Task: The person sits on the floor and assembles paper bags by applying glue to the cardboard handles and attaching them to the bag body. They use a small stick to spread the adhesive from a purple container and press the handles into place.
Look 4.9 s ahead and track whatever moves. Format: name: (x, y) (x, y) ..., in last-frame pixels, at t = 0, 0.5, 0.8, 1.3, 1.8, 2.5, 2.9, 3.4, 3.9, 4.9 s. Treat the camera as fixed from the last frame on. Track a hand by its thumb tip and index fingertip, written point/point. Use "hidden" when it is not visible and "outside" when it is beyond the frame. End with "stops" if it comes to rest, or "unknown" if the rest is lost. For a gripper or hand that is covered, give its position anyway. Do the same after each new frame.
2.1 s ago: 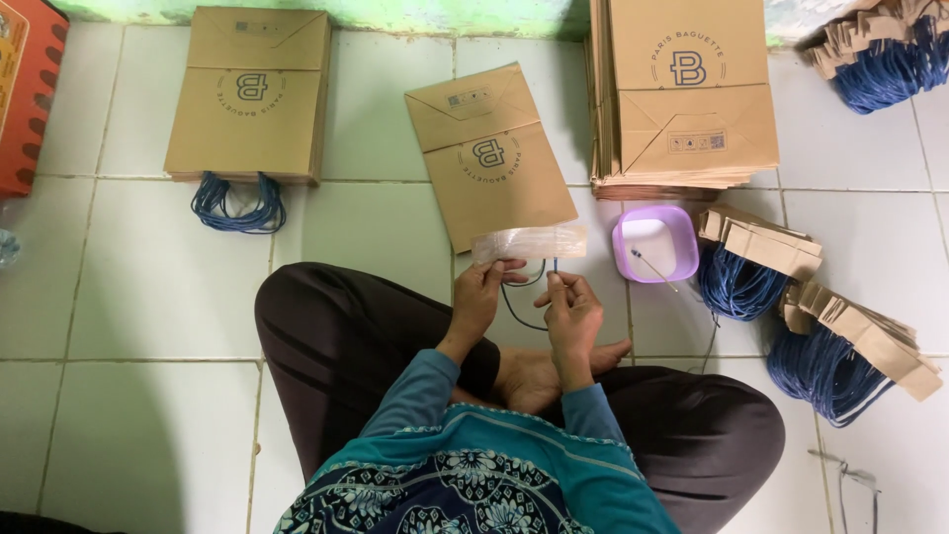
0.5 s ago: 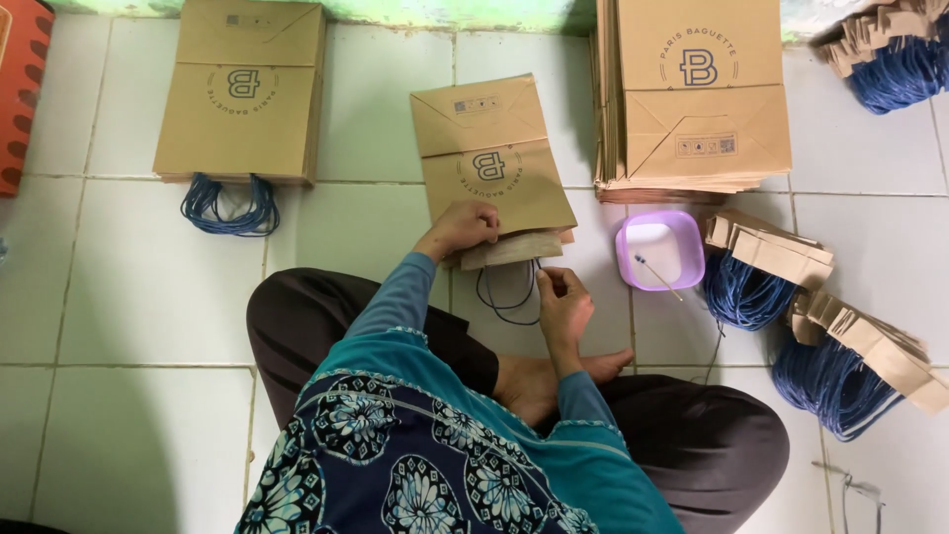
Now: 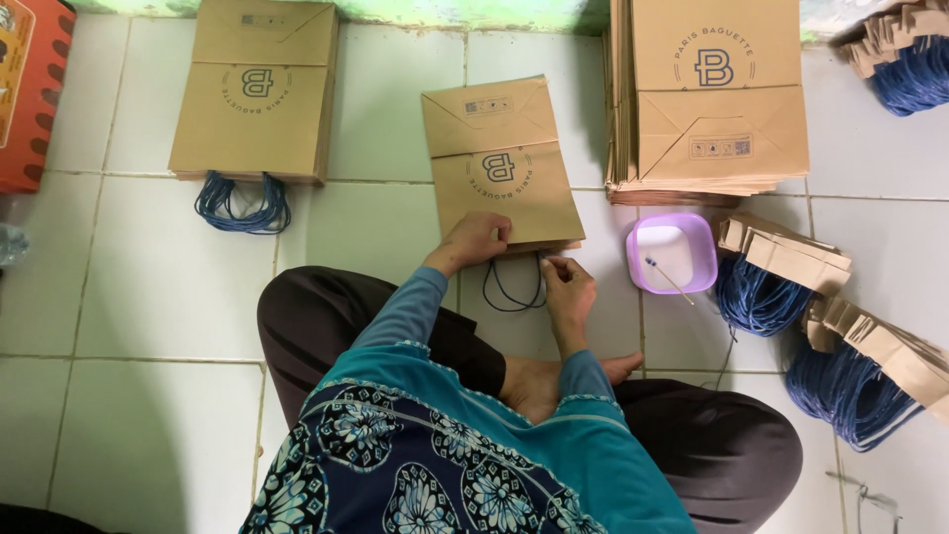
brown paper bag: (500, 168) (502, 167) (502, 168) (500, 167) (529, 196) (527, 194) (528, 193) (527, 187) (525, 169) (528, 174)
blue cord handle with cardboard strip: (515, 271) (516, 272) (516, 273) (516, 270) (524, 241) (524, 239) (525, 238) (527, 236) (516, 282) (532, 218)
left hand: (503, 245)/(506, 243) (493, 251)/(506, 242) (487, 263)/(499, 242) (484, 247)/(489, 246) (482, 246)/(488, 240) (480, 241)/(487, 237) (480, 241)/(487, 237) (480, 238)/(489, 235) (480, 252)/(501, 239) (490, 227)/(496, 224)
right hand: (544, 263)/(547, 260) (543, 261)/(546, 258) (543, 261)/(545, 257) (561, 247)/(554, 227) (556, 259)/(551, 255) (548, 260)/(559, 262) (553, 259)/(558, 260) (558, 250)/(558, 248) (556, 258)/(541, 239) (560, 236)/(561, 235)

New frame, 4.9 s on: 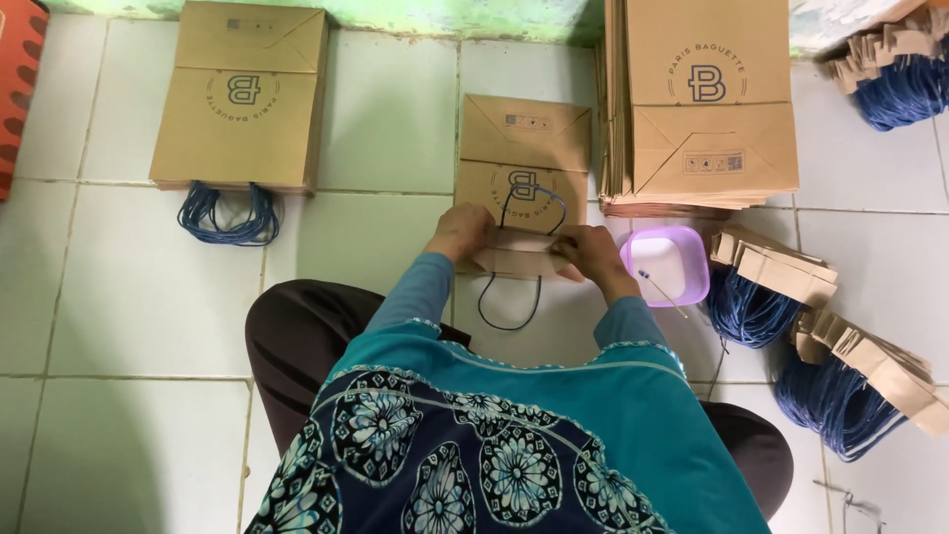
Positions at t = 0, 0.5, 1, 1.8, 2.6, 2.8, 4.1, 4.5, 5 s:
blue cord handle with cardboard strip: (526, 228) (526, 230) (528, 233) (527, 231) (505, 296) stops
left hand: (484, 236)/(490, 234) (483, 233)/(489, 233) (500, 241)/(501, 232) (514, 236)/(512, 230) (487, 263)/(509, 242) (489, 273)/(503, 243) (495, 260)/(497, 228) stops
right hand: (555, 246)/(555, 245) (556, 247)/(557, 246) (558, 247)/(555, 244) (533, 238)/(542, 241) (545, 264)/(530, 248) (561, 275)/(528, 246) (484, 267)/(501, 245) (481, 247)/(499, 224) (483, 248)/(504, 226)

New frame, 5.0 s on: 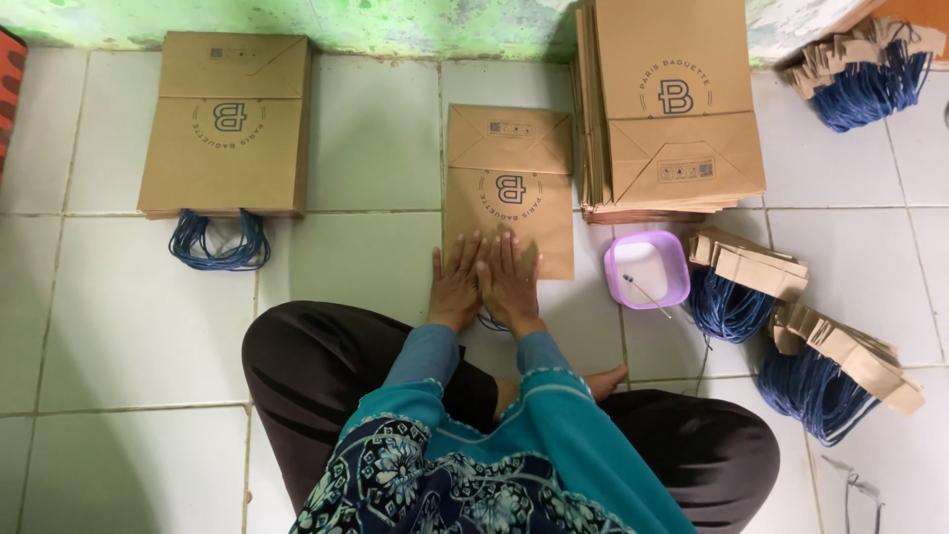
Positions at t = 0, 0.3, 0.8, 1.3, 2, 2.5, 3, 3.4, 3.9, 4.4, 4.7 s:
blue cord handle with cardboard strip: (504, 314) (504, 314) (504, 314) (504, 314) (504, 314) (504, 314) (504, 314) (504, 314) (514, 312) (508, 301) (525, 304)
left hand: (487, 276)/(487, 241) (486, 275)/(487, 242) (487, 276)/(488, 243) (487, 276)/(487, 242) (488, 272)/(488, 242) (494, 269)/(490, 241) (518, 279)/(524, 248) (518, 274)/(521, 244) (534, 272)/(534, 256) (533, 272)/(540, 257) (527, 290)/(538, 265)
right hand: (475, 262)/(493, 240) (478, 266)/(494, 243) (479, 266)/(495, 244) (480, 260)/(498, 237) (477, 287)/(493, 264) (515, 278)/(533, 253) (510, 276)/(525, 251) (530, 311)/(538, 298) (532, 322)/(522, 316) (474, 318)/(465, 318) (502, 324)/(493, 315)

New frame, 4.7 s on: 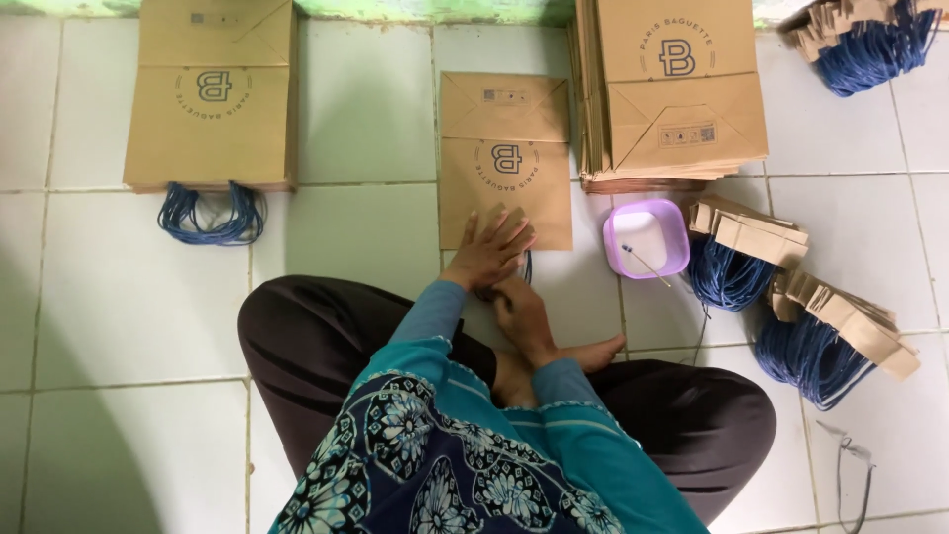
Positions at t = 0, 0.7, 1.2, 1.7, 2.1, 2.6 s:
brown paper bag: (506, 160) (506, 160) (506, 160) (506, 160) (506, 160) (492, 189)
blue cord handle with cardboard strip: (519, 270) (497, 286) (497, 286) (497, 286) (497, 286) (494, 304)
left hand: (523, 261)/(534, 236) (498, 251)/(500, 220) (501, 254)/(499, 221) (497, 254)/(498, 221) (495, 249)/(484, 221) (449, 259)/(444, 239)
right hand: (498, 295)/(488, 286) (498, 238)/(522, 211) (500, 231)/(520, 205) (488, 238)/(509, 212) (535, 255)/(544, 230) (564, 248)/(570, 238)

